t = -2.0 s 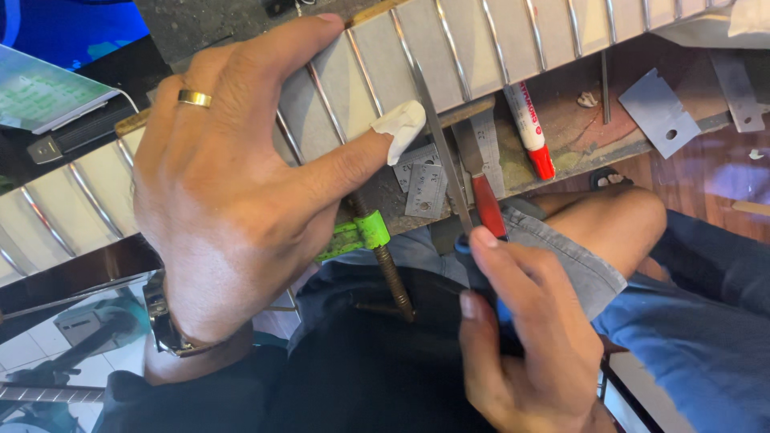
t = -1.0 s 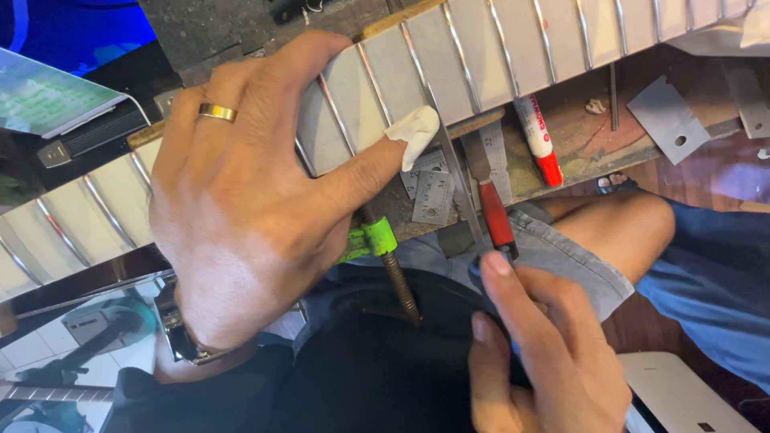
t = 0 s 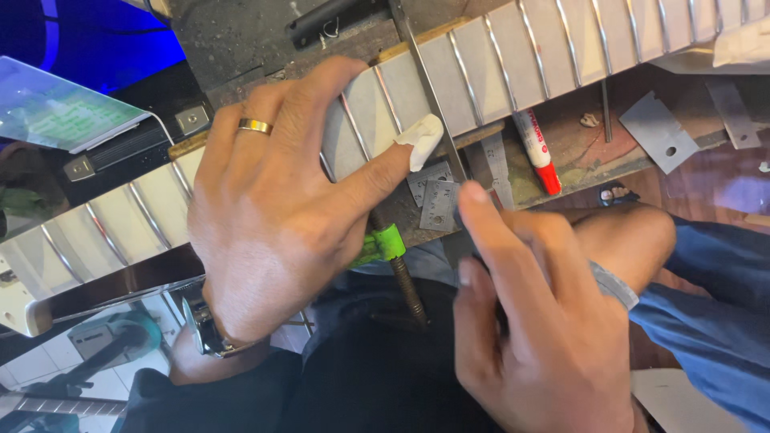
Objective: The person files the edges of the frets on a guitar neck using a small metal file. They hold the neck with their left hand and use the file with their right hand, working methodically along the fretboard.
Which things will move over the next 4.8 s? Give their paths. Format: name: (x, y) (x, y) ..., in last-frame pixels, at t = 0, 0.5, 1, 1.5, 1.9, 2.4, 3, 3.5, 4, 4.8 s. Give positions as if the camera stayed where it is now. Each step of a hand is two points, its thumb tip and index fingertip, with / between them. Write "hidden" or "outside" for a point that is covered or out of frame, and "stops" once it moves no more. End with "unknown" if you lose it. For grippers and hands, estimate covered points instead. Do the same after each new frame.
metal file with blue and black handle: (462, 183) (462, 174) (486, 244) (483, 238) (490, 245) (489, 211) (490, 238) (485, 253) (485, 254) (482, 266)
left hand: (342, 143)/(405, 144) (362, 145)/(405, 140) (403, 129)/(407, 152) (374, 149)/(402, 164) (350, 144)/(403, 157) (365, 143)/(402, 158) (351, 145)/(410, 153) (358, 140)/(403, 155) (377, 138)/(392, 170) (366, 141)/(403, 149)
right hand: (486, 262)/(472, 190) (493, 246)/(468, 182) (502, 300)/(505, 257) (506, 301)/(505, 250) (513, 310)/(523, 250) (514, 278)/(524, 211) (513, 303)/(524, 237) (503, 317)/(511, 254) (504, 324)/(504, 270) (495, 328)/(489, 279)

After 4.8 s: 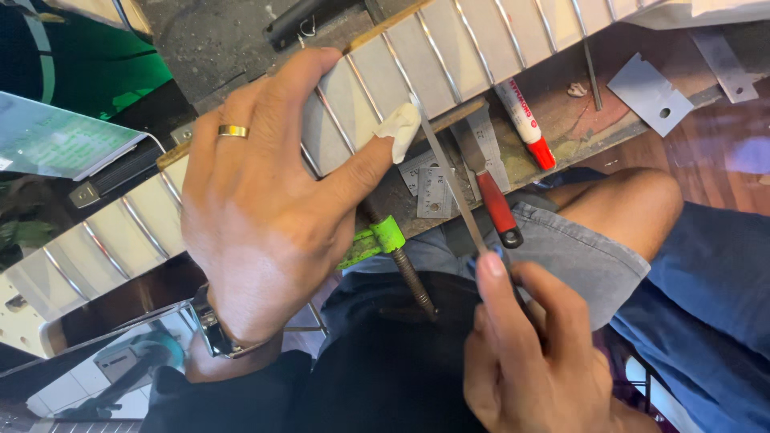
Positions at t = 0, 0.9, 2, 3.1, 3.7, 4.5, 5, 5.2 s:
metal file with blue and black handle: (481, 250) (475, 232) (459, 204) (436, 157) (459, 215) (456, 204) (425, 136) (472, 227)
left hand: (351, 137)/(387, 140) (351, 144)/(386, 153) (350, 128)/(400, 128) (358, 135)/(388, 143) (362, 134)/(385, 148) (345, 142)/(387, 140) stops
right hand: (500, 311)/(488, 262) (494, 300)/(495, 255) (482, 271)/(480, 209) (451, 235)/(448, 153) (480, 287)/(470, 225) (476, 270)/(472, 211) (439, 225)/(438, 130) (502, 293)/(483, 242)

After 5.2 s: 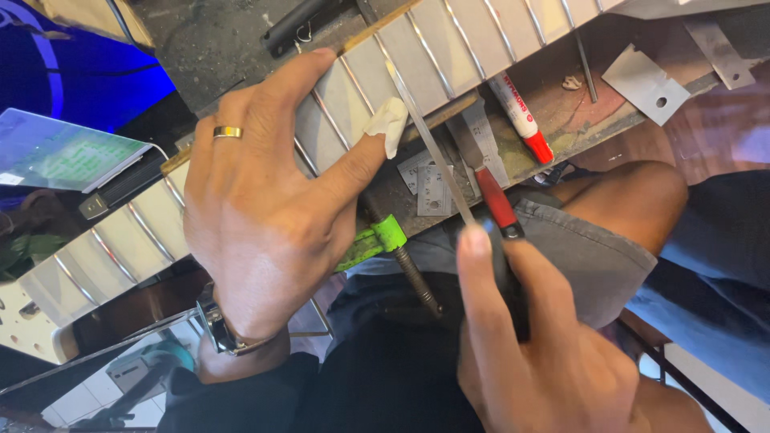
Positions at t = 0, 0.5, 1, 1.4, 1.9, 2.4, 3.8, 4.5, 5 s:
metal file with blue and black handle: (468, 216) (467, 210) (477, 230) (451, 194) (437, 158) (476, 236) (486, 234) (449, 170) (474, 182)
left hand: (345, 139)/(385, 136) (349, 137)/(382, 146) (347, 131)/(390, 140) (347, 130)/(387, 137) (354, 123)/(391, 129) (339, 140)/(380, 140) (336, 138)/(391, 125) (336, 142)/(381, 133) (344, 137)/(384, 122)
right hand: (500, 281)/(479, 231) (492, 271)/(473, 225) (502, 285)/(486, 248) (472, 261)/(464, 199) (449, 238)/(449, 158) (491, 302)/(491, 256) (516, 307)/(518, 241) (469, 239)/(470, 170) (511, 261)/(521, 189)

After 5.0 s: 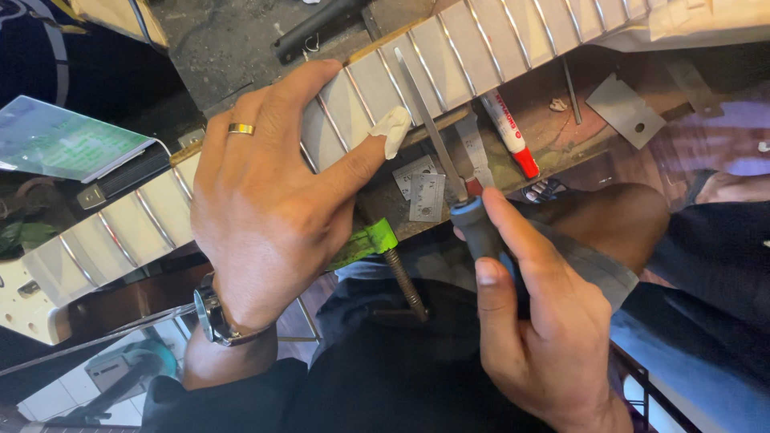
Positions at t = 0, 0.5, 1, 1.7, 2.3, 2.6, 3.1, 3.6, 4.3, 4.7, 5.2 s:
metal file with blue and black handle: (461, 194) (462, 205) (461, 206) (464, 206) (462, 224) (466, 237) (469, 242) (469, 214) (473, 243) (474, 219) (457, 209)
left hand: (343, 146)/(381, 134) (347, 143)/(383, 141) (353, 135)/(382, 140) (342, 152)/(382, 142) (345, 143)/(378, 147) (319, 167)/(381, 149) (322, 151)/(382, 147) (333, 145)/(385, 154) (328, 143)/(391, 149) (337, 141)/(388, 155) (331, 144)/(386, 144)
right hand: (491, 268)/(503, 202) (494, 272)/(498, 204) (494, 272)/(494, 204) (498, 267)/(498, 202) (488, 298)/(497, 227) (488, 302)/(490, 242) (489, 310)/(494, 246) (491, 285)/(498, 214) (493, 307)/(500, 249) (493, 289)/(504, 217) (480, 282)/(481, 205)

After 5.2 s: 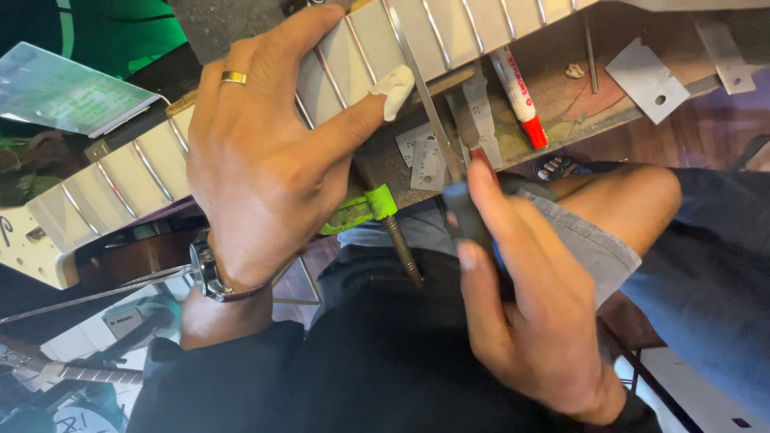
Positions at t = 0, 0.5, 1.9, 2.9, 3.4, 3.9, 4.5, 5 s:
metal file with blue and black handle: (456, 174) (446, 158) (459, 203) (443, 166) (444, 161) (439, 158) (427, 124) (415, 97)
left hand: (329, 101)/(386, 102) (318, 115)/(380, 97) (316, 109)/(376, 106) (334, 106)/(381, 93) (324, 101)/(373, 102) (328, 99)/(369, 96) (333, 94)/(376, 96) (339, 94)/(374, 106)
right hand: (473, 249)/(481, 171) (465, 235)/(474, 154) (467, 264)/(469, 220) (459, 234)/(464, 166) (460, 231)/(445, 176) (449, 230)/(439, 168) (434, 200)/(438, 118) (429, 184)/(426, 99)

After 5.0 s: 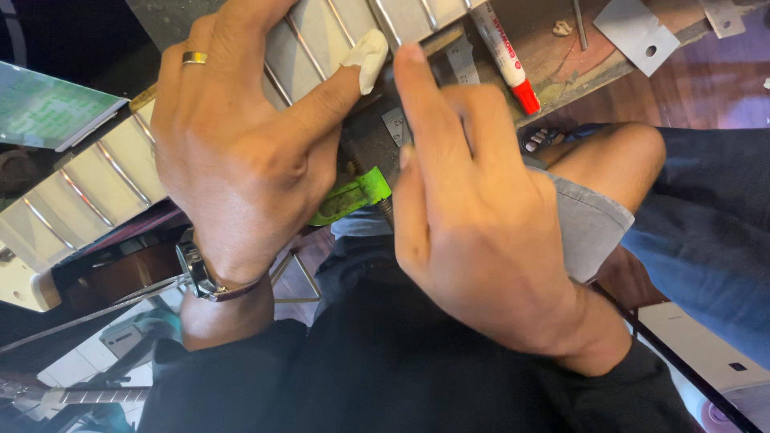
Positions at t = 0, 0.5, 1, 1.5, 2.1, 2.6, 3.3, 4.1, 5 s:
metal file with blue and black handle: (402, 65) (465, 181) (454, 168) (420, 108) (398, 48) (414, 95) (463, 183) (447, 169) (434, 151)
left hand: (319, 70)/(358, 81) (301, 101)/(361, 79) (299, 93)/(362, 71) (292, 81)/(356, 74) (317, 77)/(359, 65) (307, 75)/(365, 81) (303, 92)/(362, 74) (296, 95)/(364, 76) (317, 83)/(356, 69)
right hand: (425, 159)/(414, 66) (490, 229)/(475, 192) (472, 229)/(473, 172) (425, 154)/(411, 120) (435, 110)/(388, 41) (441, 166)/(411, 107) (478, 224)/(461, 194) (454, 233)/(462, 174) (444, 224)/(455, 152)

